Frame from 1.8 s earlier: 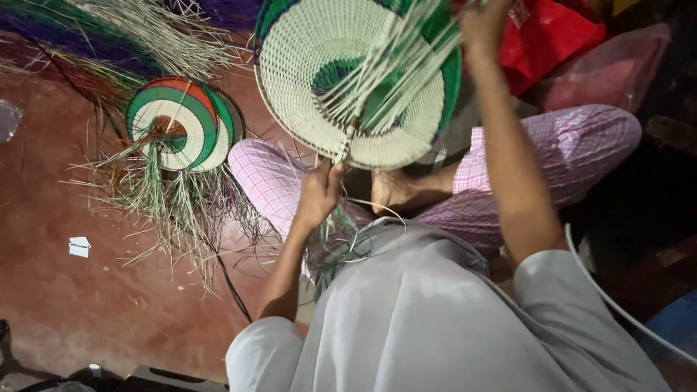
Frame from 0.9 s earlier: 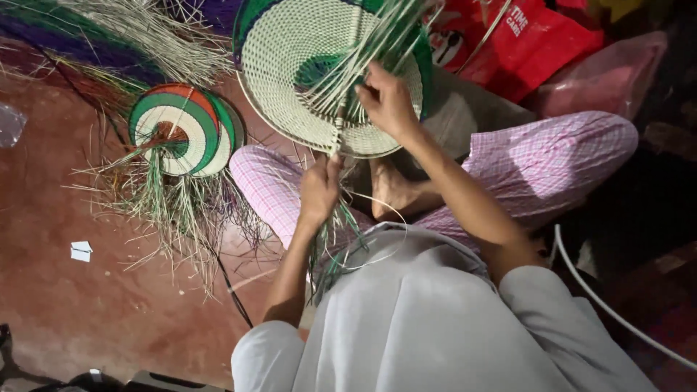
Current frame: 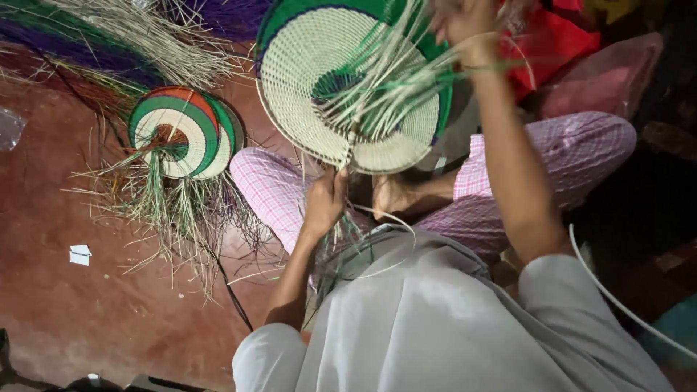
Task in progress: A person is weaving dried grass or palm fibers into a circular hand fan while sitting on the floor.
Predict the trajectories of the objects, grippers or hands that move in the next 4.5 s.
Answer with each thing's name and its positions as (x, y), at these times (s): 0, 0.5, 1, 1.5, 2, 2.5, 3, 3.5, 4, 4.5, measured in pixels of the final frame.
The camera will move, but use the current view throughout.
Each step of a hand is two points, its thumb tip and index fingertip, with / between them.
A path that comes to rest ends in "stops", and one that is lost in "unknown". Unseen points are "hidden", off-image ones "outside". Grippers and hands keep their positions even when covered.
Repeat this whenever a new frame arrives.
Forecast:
large green and cream woven fan: (354, 76) (339, 57) (354, 59) (387, 56) (349, 44) (327, 41) (273, 34) (238, 13) (293, 36) (319, 68)
left hand: (343, 173)/(342, 187) (345, 141)/(351, 160) (359, 146)/(358, 161) (377, 144)/(374, 151) (347, 131)/(350, 149) (333, 127)/(335, 145) (309, 121)/(317, 126) (254, 93)/(259, 100) (276, 122)/(275, 104) (284, 163)/(293, 169)
right hand: (441, 19)/(436, 25) (410, 81)/(409, 57) (357, 91)/(374, 86) (261, 169)/(251, 156) (347, 100)/(333, 82) (367, 93)/(354, 64) (392, 98)/(390, 91) (431, 113)/(439, 85) (313, 57)/outside outside

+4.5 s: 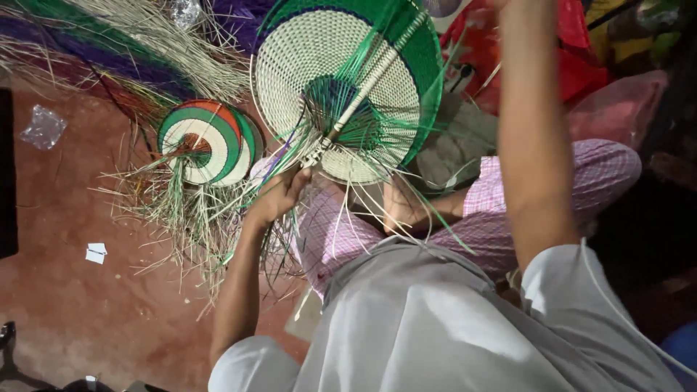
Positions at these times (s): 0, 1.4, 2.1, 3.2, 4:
large green and cream woven fan: (346, 87) (306, 71) (335, 86) (284, 49) (311, 48)
left hand: (309, 170)/(315, 177) (300, 154)/(309, 166) (311, 166)/(314, 177) (294, 124)/(296, 138) (323, 112)/(328, 123)
right hand: outside/(421, 8) (420, 43)/(417, 40) (420, 101)/(409, 90) (437, 35)/(437, 27) (447, 120)/(424, 99)

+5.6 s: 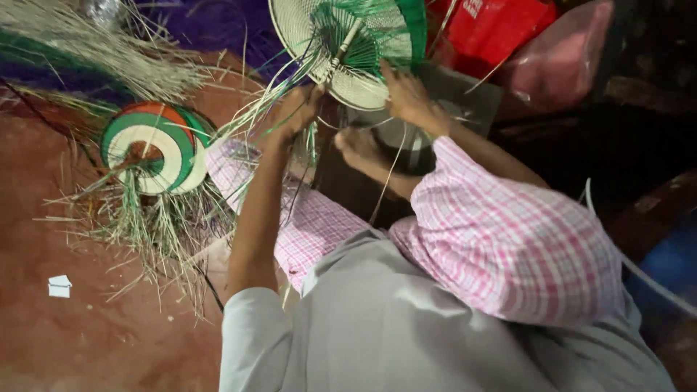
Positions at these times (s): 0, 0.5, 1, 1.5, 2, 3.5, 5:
large green and cream woven fan: (348, 38) (361, 59) (358, 64) (361, 62) (365, 42) stops
left hand: (323, 83)/(321, 103) (346, 132)/(346, 145) (346, 143)/(340, 139) (354, 160)/(353, 159) (360, 110)/(316, 93) (342, 50)/(344, 55) (370, 76)/(382, 70)
right hand: (389, 104)/(381, 57) (398, 134)/(401, 78) (398, 126)/(402, 77) (402, 122)/(403, 71) (399, 60)/(395, 62) (350, 55)/(348, 41) (386, 68)/(403, 57)

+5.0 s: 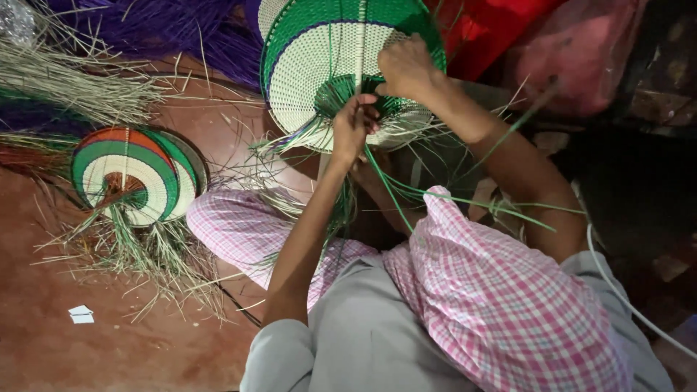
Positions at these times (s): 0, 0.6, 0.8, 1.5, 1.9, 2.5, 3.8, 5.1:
left hand: (361, 109)/(375, 102) (378, 81)/(379, 100) (380, 100)/(382, 110) (366, 102)/(370, 116) (365, 102)/(370, 117) (365, 111)/(366, 119) (363, 136)/(357, 130) (358, 111)/(360, 116)
right hand: (377, 92)/(396, 78) (353, 188)/(359, 186) (345, 192)/(361, 190) (381, 96)/(402, 99) (392, 79)/(400, 84) (342, 146)/(355, 142) (353, 103)/(361, 116) (537, 62)/(437, 69)

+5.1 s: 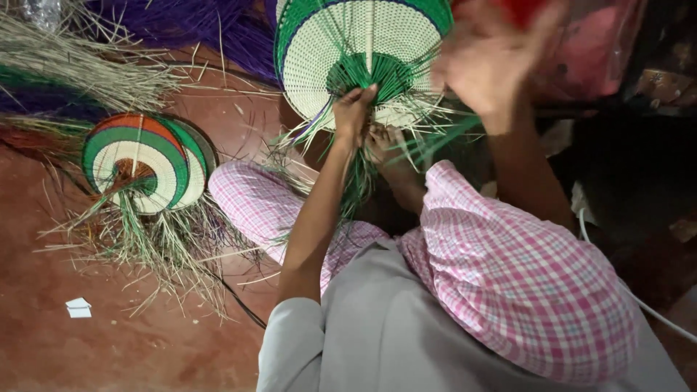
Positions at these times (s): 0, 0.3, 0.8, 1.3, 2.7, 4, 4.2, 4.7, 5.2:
left hand: (376, 86)/(377, 92) (373, 89)/(375, 90) (374, 89)/(376, 96) (392, 90)/(386, 101) (395, 98)/(386, 107) (361, 96)/(368, 92) (363, 101)/(370, 94) (368, 101)/(377, 110) (376, 107)/(364, 79)
right hand: (561, 8)/(470, 8) (383, 95)/(407, 59) (406, 89)/(432, 79) (361, 170)/(373, 170) (384, 83)/(384, 94) (371, 112)/(371, 121) (371, 106)/(371, 114) (370, 96)/(374, 86) (371, 90)/(375, 105)

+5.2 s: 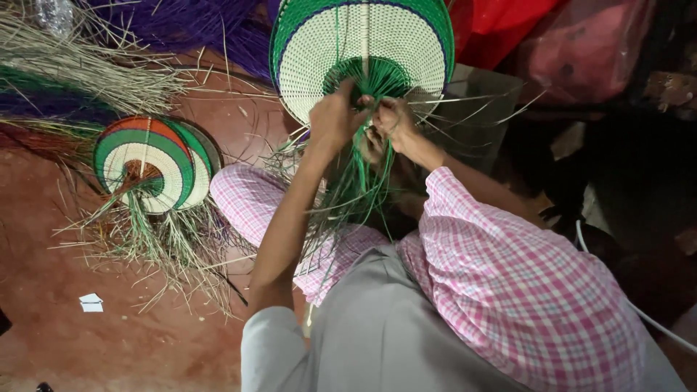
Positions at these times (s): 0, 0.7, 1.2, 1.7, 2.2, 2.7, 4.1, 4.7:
left hand: (370, 114)/(358, 85) (407, 113)/(381, 116) (375, 124)/(378, 119) (383, 105)/(366, 65) (394, 92)/(384, 61) (410, 53)/(405, 34) (302, 62)/(306, 56) (322, 84)/(305, 70)
right hand: (366, 96)/(370, 112) (368, 121)/(368, 127) (373, 95)/(375, 108) (370, 99)/(371, 106) (376, 96)/(373, 98) (371, 94)/(371, 103) (364, 95)/(359, 102) (361, 98)/(356, 105)

